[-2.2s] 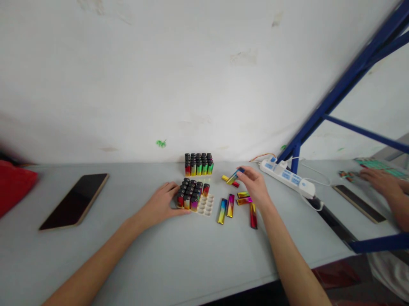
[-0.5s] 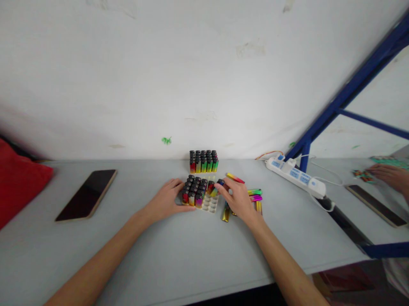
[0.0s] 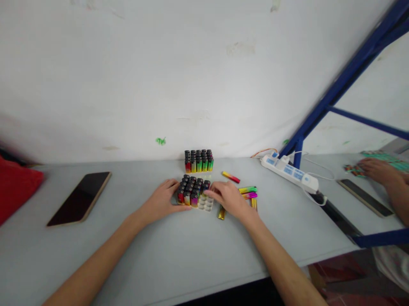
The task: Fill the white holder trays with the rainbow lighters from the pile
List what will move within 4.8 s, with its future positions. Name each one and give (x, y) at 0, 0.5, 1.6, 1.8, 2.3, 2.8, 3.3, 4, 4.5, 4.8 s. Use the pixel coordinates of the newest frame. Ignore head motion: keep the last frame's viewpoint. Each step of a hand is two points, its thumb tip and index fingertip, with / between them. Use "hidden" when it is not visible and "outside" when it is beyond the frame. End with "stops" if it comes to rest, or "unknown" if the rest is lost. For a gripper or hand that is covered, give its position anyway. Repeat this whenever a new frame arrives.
magenta-gold lighter: hidden (232, 201) (226, 189) (225, 187) (223, 182) (210, 192) (204, 192) stops
red-gold lighter: (254, 205) (254, 205) (254, 205) (254, 205) (254, 205) (254, 205) (254, 205) (267, 195) (231, 171) (230, 173)
right hand: (201, 189)/(212, 197) (226, 213)/(227, 193) unknown

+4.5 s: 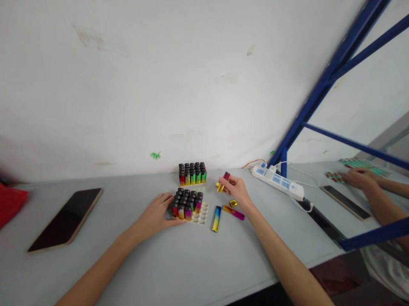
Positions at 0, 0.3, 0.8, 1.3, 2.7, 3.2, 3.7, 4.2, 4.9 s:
red-gold lighter: (223, 182) (222, 185) (220, 190) (220, 192) (198, 204) stops
green-yellow lighter: (235, 203) (235, 203) (235, 203) (235, 203) (235, 201) (237, 191) (228, 181) (222, 190) (206, 200)
right hand: (218, 174)/(222, 185) (217, 178)/(214, 189) (210, 187)/(218, 197) (209, 189)/(217, 199) (226, 190)/(226, 193) (236, 195)/(242, 194) (227, 169)/(227, 178) (213, 187)/(222, 199) (202, 202)/(211, 210)

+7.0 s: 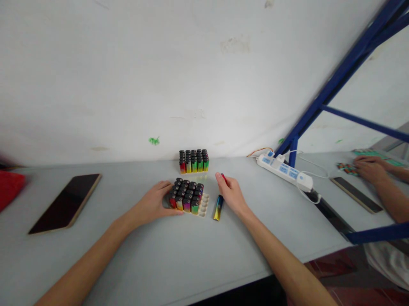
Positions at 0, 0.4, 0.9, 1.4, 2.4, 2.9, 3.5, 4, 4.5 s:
red-yellow lighter: (224, 179) (222, 184) (212, 190) (208, 190) (209, 184) stops
purple-gold lighter: (237, 202) (237, 202) hidden hidden (236, 197) (228, 165) (228, 177) (226, 184) (226, 183)
right hand: (213, 172)/(222, 188) (210, 178)/(219, 191) (204, 183)/(215, 194) (201, 188)/(213, 196) (232, 199)/(231, 197) (225, 165)/(228, 162) (228, 166)/(221, 176) (213, 176)/(224, 191) (214, 178)/(223, 190)

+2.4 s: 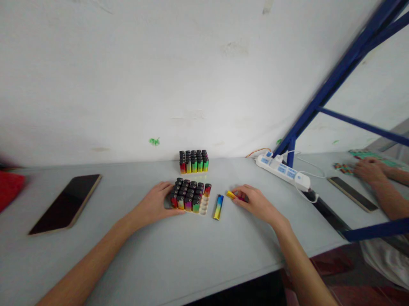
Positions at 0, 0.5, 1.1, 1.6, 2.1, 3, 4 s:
purple-gold lighter: (235, 196) (228, 165) (227, 177) (226, 184) (225, 182) (224, 186) (213, 187)
right hand: (232, 199)/(230, 196) (224, 165)/(227, 162) (228, 166)/(221, 176) (213, 176)/(223, 191) (214, 178)/(223, 190) (213, 183)/(224, 193) (207, 185)/(211, 192)

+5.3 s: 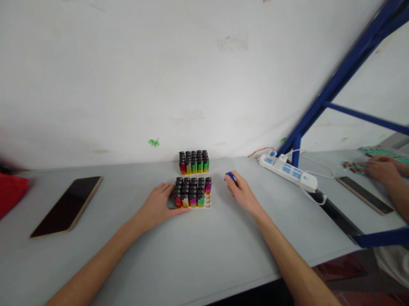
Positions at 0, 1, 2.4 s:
blue-yellow lighter: (232, 178) (219, 191) (207, 184)
left hand: (188, 208)/(181, 189) (188, 208)/(181, 189) (190, 198)/(180, 189)
right hand: (223, 174)/(225, 184) (214, 183)/(220, 194) (209, 192)/(212, 201)

